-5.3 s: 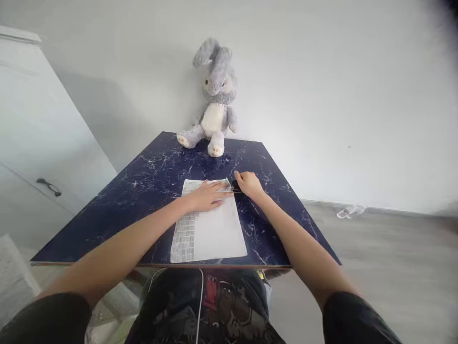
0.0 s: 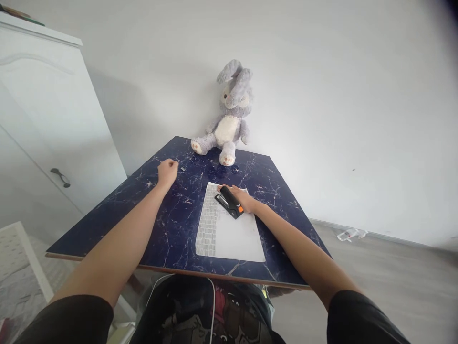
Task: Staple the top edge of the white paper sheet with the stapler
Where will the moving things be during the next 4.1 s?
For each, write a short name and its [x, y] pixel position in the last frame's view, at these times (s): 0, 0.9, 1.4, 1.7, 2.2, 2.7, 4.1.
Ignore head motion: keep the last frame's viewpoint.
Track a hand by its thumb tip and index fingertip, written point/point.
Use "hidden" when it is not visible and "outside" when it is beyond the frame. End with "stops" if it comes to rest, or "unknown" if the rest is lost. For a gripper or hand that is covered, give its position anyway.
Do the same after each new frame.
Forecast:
black stapler with orange button: [230, 202] [238, 197] [235, 198] [226, 209] [230, 202] [229, 200] [232, 194]
left hand: [181, 165]/[182, 168] [217, 207]/[225, 193] [217, 196]/[222, 190] [216, 194]/[221, 191] [213, 194]/[217, 189] [212, 192]/[216, 187] [218, 173]/[223, 177]
right hand: [227, 205]/[217, 190] [245, 202]/[241, 194] [239, 203]/[236, 194] [233, 212]/[229, 204] [236, 207]/[232, 200] [244, 203]/[232, 197] [240, 200]/[232, 193]

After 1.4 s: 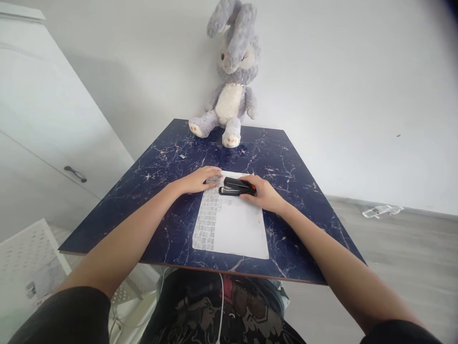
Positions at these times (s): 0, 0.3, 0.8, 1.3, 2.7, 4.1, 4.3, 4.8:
black stapler with orange button: [238, 187] [227, 201] [233, 192] [231, 191] [234, 184] [231, 177] [242, 175] [232, 182]
left hand: [219, 184]/[225, 178] [217, 183]/[223, 178] [214, 183]/[219, 176] [213, 181]/[218, 175] [216, 160]/[224, 163] [222, 174]/[224, 169] [214, 160]/[215, 160] [215, 161]/[217, 158]
right hand: [243, 192]/[239, 181] [235, 204]/[231, 195] [239, 197]/[235, 188] [248, 191]/[234, 186] [244, 188]/[235, 180] [245, 195]/[232, 187] [247, 183]/[246, 172] [239, 186]/[238, 174]

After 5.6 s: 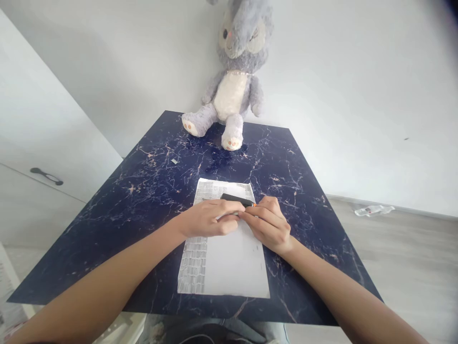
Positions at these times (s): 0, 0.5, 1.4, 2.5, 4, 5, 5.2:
black stapler with orange button: [237, 201] [237, 201] [237, 201] [240, 206] [245, 203] [251, 200] [270, 182]
small silver staple strip: [174, 161] [184, 167] [204, 178] hidden hidden hidden hidden
small silver staple strip: [256, 197] [273, 179] hidden [278, 183] [278, 183] hidden hidden
left hand: [232, 221]/[241, 216] [169, 173]/[180, 159] [201, 175]/[212, 176] [218, 203]/[220, 195] [216, 209]/[221, 205] [227, 204]/[230, 192] [224, 203]/[230, 191]
right hand: [246, 218]/[239, 215] [274, 182]/[276, 182] [264, 192]/[259, 188] [244, 211]/[241, 201] [249, 205]/[247, 197] [255, 201]/[254, 191] [272, 184]/[273, 177]

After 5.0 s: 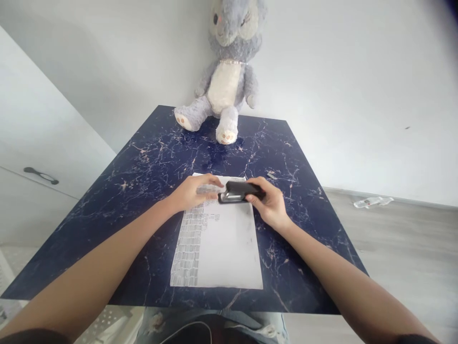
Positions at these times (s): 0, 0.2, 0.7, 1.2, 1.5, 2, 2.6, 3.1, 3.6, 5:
black stapler with orange button: [241, 192] [263, 174] [251, 181] [247, 188] [240, 189] [239, 186] [241, 187] [241, 188] [237, 188] [250, 181]
white printed paper sheet: [218, 231] [217, 231] [208, 246] stops
left hand: [219, 198]/[223, 185] [217, 197]/[224, 185] [222, 210]/[235, 200] [222, 213]/[237, 200] [223, 216]/[239, 206] [225, 216]/[241, 206] [228, 220]/[242, 206] [231, 223]/[242, 203] stops
right hand: [247, 193]/[246, 184] [266, 177]/[266, 170] [255, 183]/[253, 175] [252, 191]/[248, 184] [244, 192]/[236, 181] [246, 188]/[236, 178] [246, 187]/[237, 178] [245, 188]/[236, 179] [243, 189]/[233, 181] [253, 185]/[247, 171]

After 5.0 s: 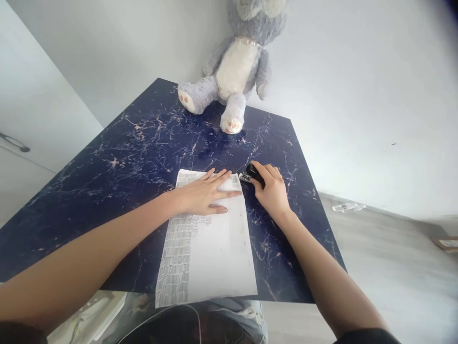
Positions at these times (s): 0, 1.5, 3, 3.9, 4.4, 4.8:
black stapler with orange button: [253, 175] [231, 193] stops
left hand: [227, 211]/[241, 193] [208, 154]/[215, 155] [205, 149]/[226, 163] [207, 152]/[226, 166] stops
right hand: [255, 179]/[251, 164] [230, 198]/[231, 187] [236, 197]/[232, 184] [253, 195]/[237, 183] stops

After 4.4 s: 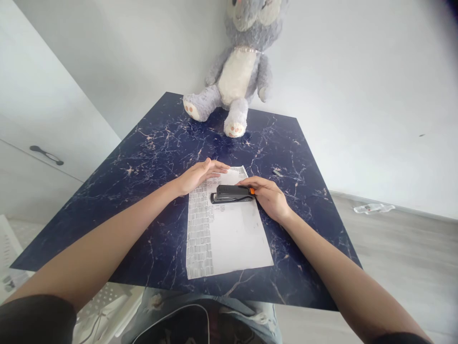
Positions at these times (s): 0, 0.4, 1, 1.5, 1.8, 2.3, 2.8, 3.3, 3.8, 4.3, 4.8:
left hand: [210, 156]/[229, 168] [210, 156]/[230, 168] [210, 156]/[230, 168] [211, 156]/[230, 169] [210, 156]/[229, 169] [209, 153]/[226, 163] [222, 175]/[226, 170] [201, 160]/[201, 158] [233, 207]/[233, 196] [236, 210]/[233, 201] [231, 196]/[228, 190]
right hand: [255, 193]/[241, 184] [255, 193]/[242, 184] [254, 193]/[243, 184] [253, 194]/[243, 185] [254, 194]/[243, 186] [244, 197]/[238, 188] [246, 201]/[234, 199] [236, 199]/[240, 192] [234, 215]/[225, 211] [237, 212]/[226, 209] [238, 207]/[236, 197]

